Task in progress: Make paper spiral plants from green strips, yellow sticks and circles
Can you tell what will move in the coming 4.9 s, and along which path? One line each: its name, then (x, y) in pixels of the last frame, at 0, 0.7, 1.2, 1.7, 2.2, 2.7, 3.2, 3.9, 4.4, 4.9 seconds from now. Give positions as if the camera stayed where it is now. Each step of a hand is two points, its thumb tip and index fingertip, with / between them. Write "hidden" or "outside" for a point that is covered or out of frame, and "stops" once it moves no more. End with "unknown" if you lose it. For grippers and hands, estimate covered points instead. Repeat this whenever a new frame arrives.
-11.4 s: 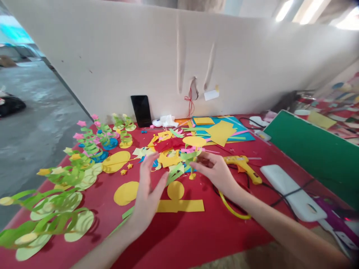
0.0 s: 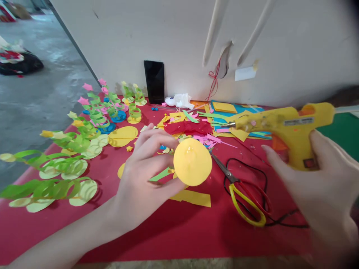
green paper spiral plant with yellow base and star: (192, 163) (188, 152) (186, 151) (189, 155) (202, 187) (198, 190) (204, 191) (204, 190) (198, 186) (218, 209)
yellow hot glue gun: (289, 129) (257, 160) stops
yellow paper circle: hidden (185, 182) (187, 183) (205, 171) hidden hidden hidden hidden hidden hidden
left hand: (184, 167)/(181, 171) (183, 161)/(187, 157) (180, 162)/(184, 158) (183, 166)/(189, 159) (196, 186)/(202, 194) (198, 190)/(200, 198) (200, 195)/(203, 197) (199, 191)/(201, 197) (200, 195)/(203, 194) (193, 178)/(197, 156)
right hand: (265, 146)/(288, 142) (213, 175)/(207, 164) (191, 178)/(178, 174) (204, 170)/(195, 162) (249, 196)/(234, 179) (228, 204)/(214, 197) (225, 204)/(209, 195) (214, 207)/(205, 193) (236, 189)/(206, 183) (231, 169)/(217, 164)

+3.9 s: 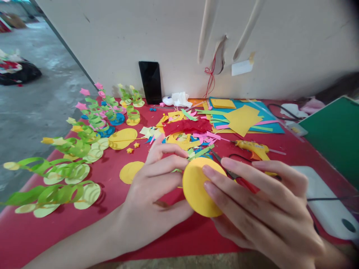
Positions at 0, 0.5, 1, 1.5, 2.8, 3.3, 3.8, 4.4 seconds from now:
green paper spiral plant with yellow base and star: (202, 188) (197, 184) (216, 206) (210, 216) (214, 199) (217, 180) (218, 189) (222, 168)
left hand: (197, 188)/(199, 194) (199, 193)/(202, 191) (192, 176)/(194, 155) (193, 173)/(190, 177) (191, 167)/(189, 178) (192, 165)/(170, 182) (196, 176)/(176, 194) (191, 163)/(189, 185)
right hand: (212, 203)/(203, 190) (234, 184)/(204, 180) (228, 165)/(213, 161) (210, 171)/(203, 167) (197, 171)/(194, 172) (200, 165)/(198, 166) (199, 164)/(197, 164) unknown

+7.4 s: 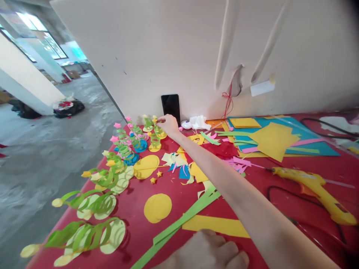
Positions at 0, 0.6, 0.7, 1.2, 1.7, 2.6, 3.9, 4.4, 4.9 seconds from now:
yellow hot glue gun: (311, 185) (311, 185) (311, 185) (311, 185) (311, 185) (311, 185) (307, 225) (298, 181) (314, 182)
left hand: outside outside outside (243, 263)/(243, 258) (239, 262)/(240, 256) (239, 262)/(246, 256) outside (347, 199)/(331, 203) (209, 244)/(216, 235)

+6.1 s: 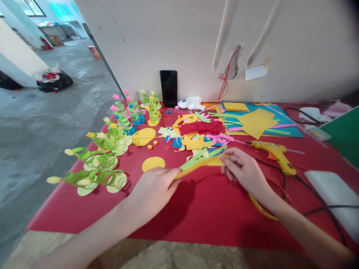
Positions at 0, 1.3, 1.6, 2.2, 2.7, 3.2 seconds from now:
wide yellow paper strip: (201, 164) (204, 176) (212, 174) stops
thin yellow stick: (149, 137) (174, 127) (221, 141) (234, 158) (235, 169) (232, 181)
left hand: (176, 179)/(177, 179) (201, 207)/(212, 202) (201, 175)/(204, 170) (218, 151)/(224, 151) (232, 167)/(234, 166) (223, 165)/(232, 164)
right hand: (222, 157)/(222, 159) (173, 126)/(171, 131) (224, 140)/(223, 143) (245, 161)/(238, 152) (223, 173)/(222, 175) (228, 180)/(228, 184)

